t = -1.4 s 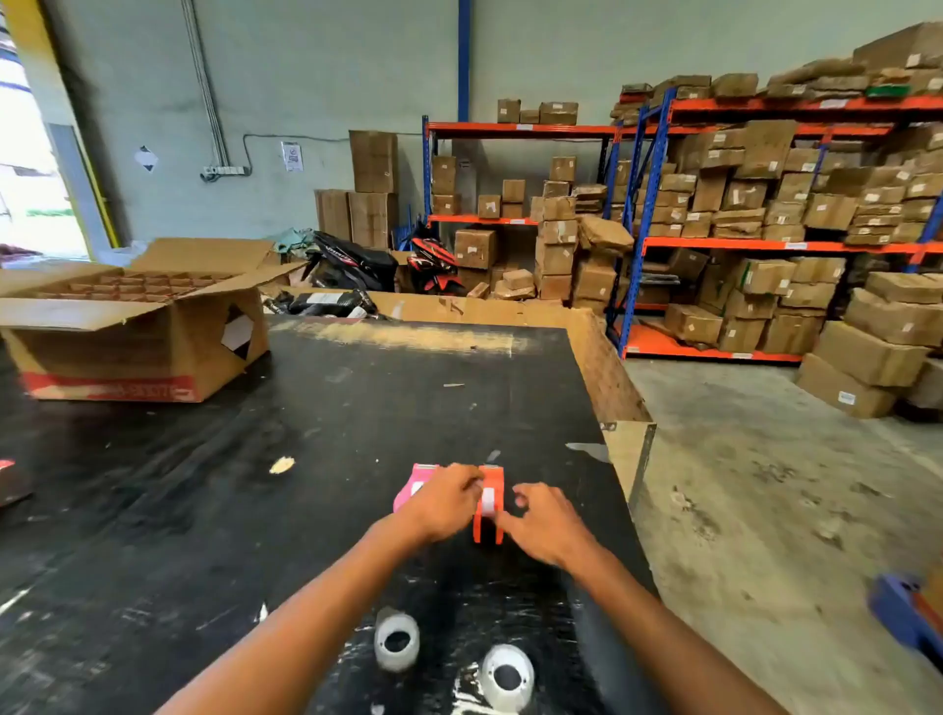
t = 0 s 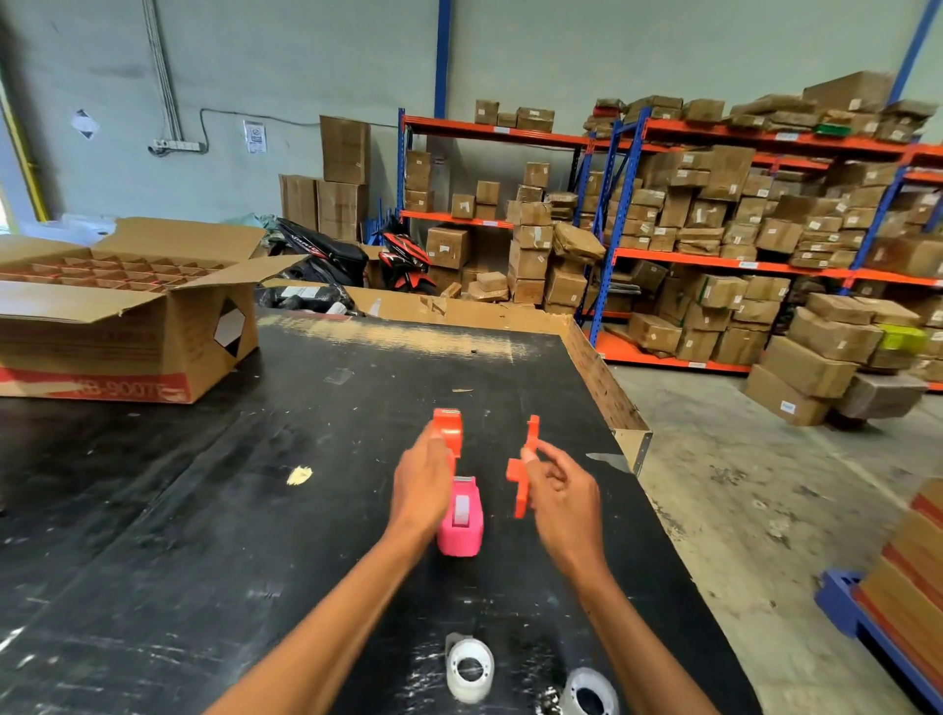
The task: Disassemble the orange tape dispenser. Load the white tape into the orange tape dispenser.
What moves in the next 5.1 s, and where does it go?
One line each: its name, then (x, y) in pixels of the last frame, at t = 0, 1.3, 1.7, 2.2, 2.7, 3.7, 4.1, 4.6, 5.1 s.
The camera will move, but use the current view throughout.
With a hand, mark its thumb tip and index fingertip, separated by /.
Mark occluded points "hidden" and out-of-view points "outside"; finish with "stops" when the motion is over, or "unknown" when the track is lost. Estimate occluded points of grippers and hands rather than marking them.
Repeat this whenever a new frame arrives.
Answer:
orange tape dispenser body: (446, 439) (554, 561) (515, 566) (498, 542) (494, 525) (477, 527) (478, 522) stops
orange tape dispenser side cover: (526, 467) (526, 513) (526, 513) (526, 513) (526, 513) (511, 525) (507, 530) stops
white tape roll: (589, 696) (589, 696) (548, 574) (524, 562) (509, 541) (490, 541) stops
left hand: (437, 437)/(463, 454) (561, 547)/(566, 542) (518, 548)/(525, 542) (502, 536)/(504, 525) (500, 513)/(511, 518) (478, 516)/(495, 520) (480, 511)/(501, 511) (485, 505)/(499, 502) (482, 503)/(507, 509)
right hand: (524, 451)/(521, 440) outside/(581, 656) (553, 591)/(543, 550) (521, 573)/(515, 537) (512, 528)/(496, 525) (514, 552)/(505, 511) (507, 555)/(491, 529) (497, 495)/(495, 465) (500, 494)/(494, 461)

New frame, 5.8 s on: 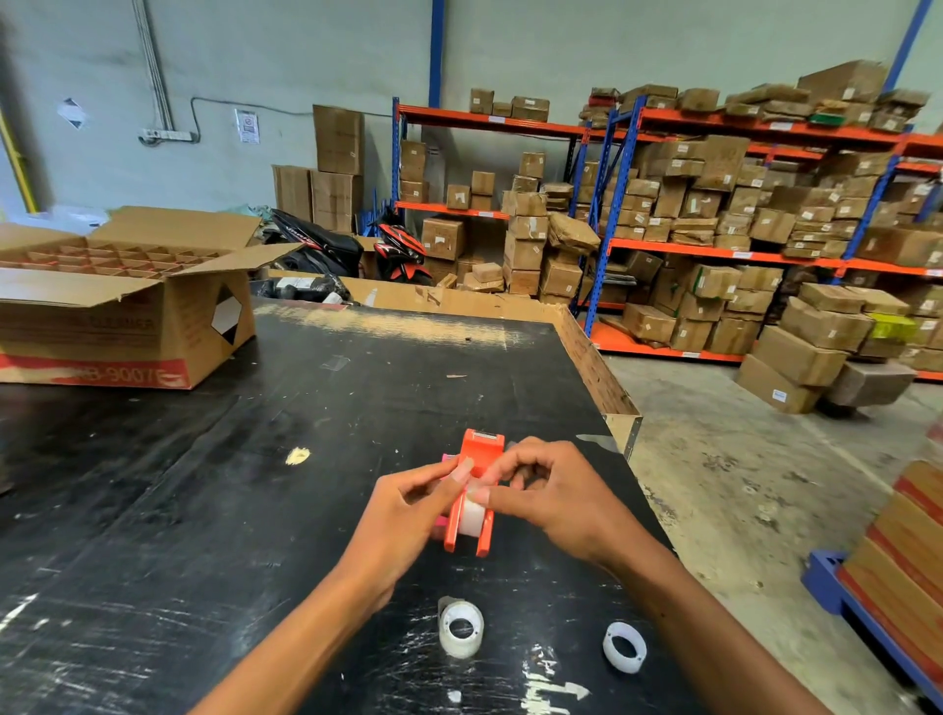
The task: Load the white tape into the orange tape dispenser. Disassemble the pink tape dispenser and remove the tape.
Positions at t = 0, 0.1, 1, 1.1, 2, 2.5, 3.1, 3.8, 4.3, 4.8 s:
orange tape dispenser body: (470, 486) (469, 486) (484, 498) (486, 502) (528, 489) (520, 486) stops
orange tape dispenser side cover: (488, 509) (486, 508) (505, 511) (506, 515) (542, 500) (537, 498) hidden hidden hidden (532, 493)
white tape roll: (473, 512) (472, 510) (485, 525) (486, 530) (531, 496) (527, 494) hidden hidden hidden (528, 490)
empty white tape core: (459, 478) (459, 478) (459, 478) (459, 478) (459, 478) (459, 478) (451, 479) (486, 466) (518, 498) (537, 638)
small clear plastic spindle: hidden hidden hidden hidden hidden hidden hidden (485, 468) (511, 499) (472, 540)
left hand: (471, 467)/(485, 461) (470, 466)/(487, 461) (501, 511)/(504, 463) (503, 516)/(505, 469) (524, 488)/(538, 499) (521, 493)/(531, 502) (470, 521)/(461, 486) (459, 464)/(465, 454) (518, 497)/(526, 501) (466, 537)/(477, 529)
right hand: (470, 496)/(478, 490) (470, 487)/(480, 484) (499, 443)/(501, 447) (500, 450)/(503, 454) (546, 497)/(528, 509) (537, 495)/(530, 506) (460, 494)/(456, 492) (479, 482)/(480, 461) (514, 512)/(508, 467) (529, 659)/(517, 631)

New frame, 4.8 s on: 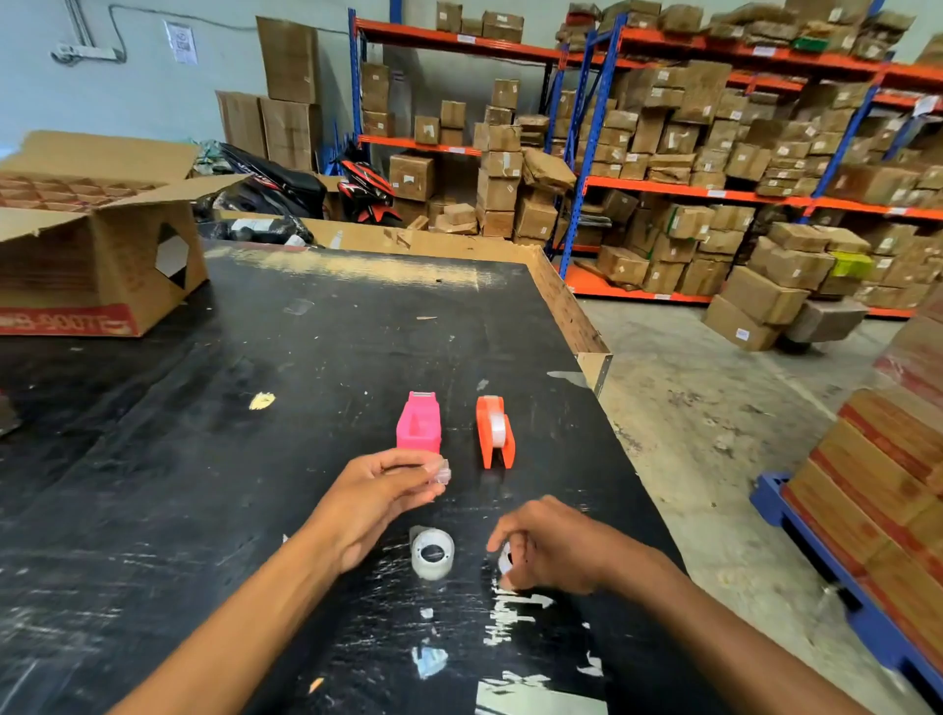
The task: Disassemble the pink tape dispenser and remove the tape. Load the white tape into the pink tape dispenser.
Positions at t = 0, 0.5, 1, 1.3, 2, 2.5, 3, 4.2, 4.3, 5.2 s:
white tape roll: (432, 554) (425, 533) (423, 472) (425, 457) (424, 447) (419, 412) (421, 427) (423, 432) stops
small clear plastic spindle: (441, 473) (388, 485) (404, 475) (412, 459) hidden hidden hidden hidden hidden hidden
left hand: (435, 470)/(445, 462) (380, 484)/(388, 476) (407, 477)/(416, 459) (401, 454)/(430, 451) (414, 431)/(430, 437) (391, 410)/(408, 398) (408, 425)/(414, 412) (408, 436)/(416, 419) (416, 425)/(422, 425) (421, 425)/(416, 439)
right hand: (497, 578)/(487, 554) (410, 539)/(419, 491) (422, 498)/(432, 417) (414, 473)/(435, 399) (421, 464)/(428, 428) (420, 406)/(421, 391) (414, 418)/(417, 416) (429, 411)/(430, 406) stops

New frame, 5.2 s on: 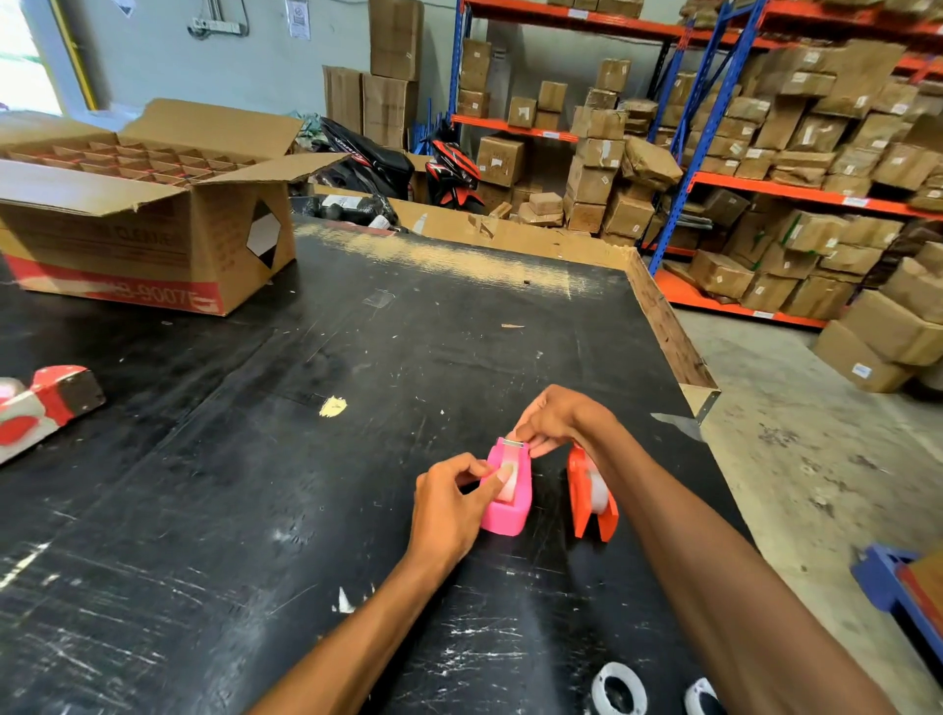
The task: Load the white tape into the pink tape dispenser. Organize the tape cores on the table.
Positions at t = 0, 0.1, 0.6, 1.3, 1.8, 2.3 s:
empty white tape core: (703, 699) (703, 699) (703, 699) (706, 697) (604, 650) (448, 479)
empty white tape core: (619, 693) (619, 693) (619, 693) (615, 691) (522, 613) (381, 479)
left hand: (507, 473)/(498, 487) (507, 472)/(498, 489) (517, 473)/(512, 487) (682, 714)/(662, 637) (553, 654)/(551, 605) (388, 488)/(392, 449)
right hand: (518, 443)/(516, 443) (517, 443)/(516, 443) (539, 418)/(538, 423) outside/(711, 675) (599, 691)/(603, 649) (433, 492)/(440, 460)

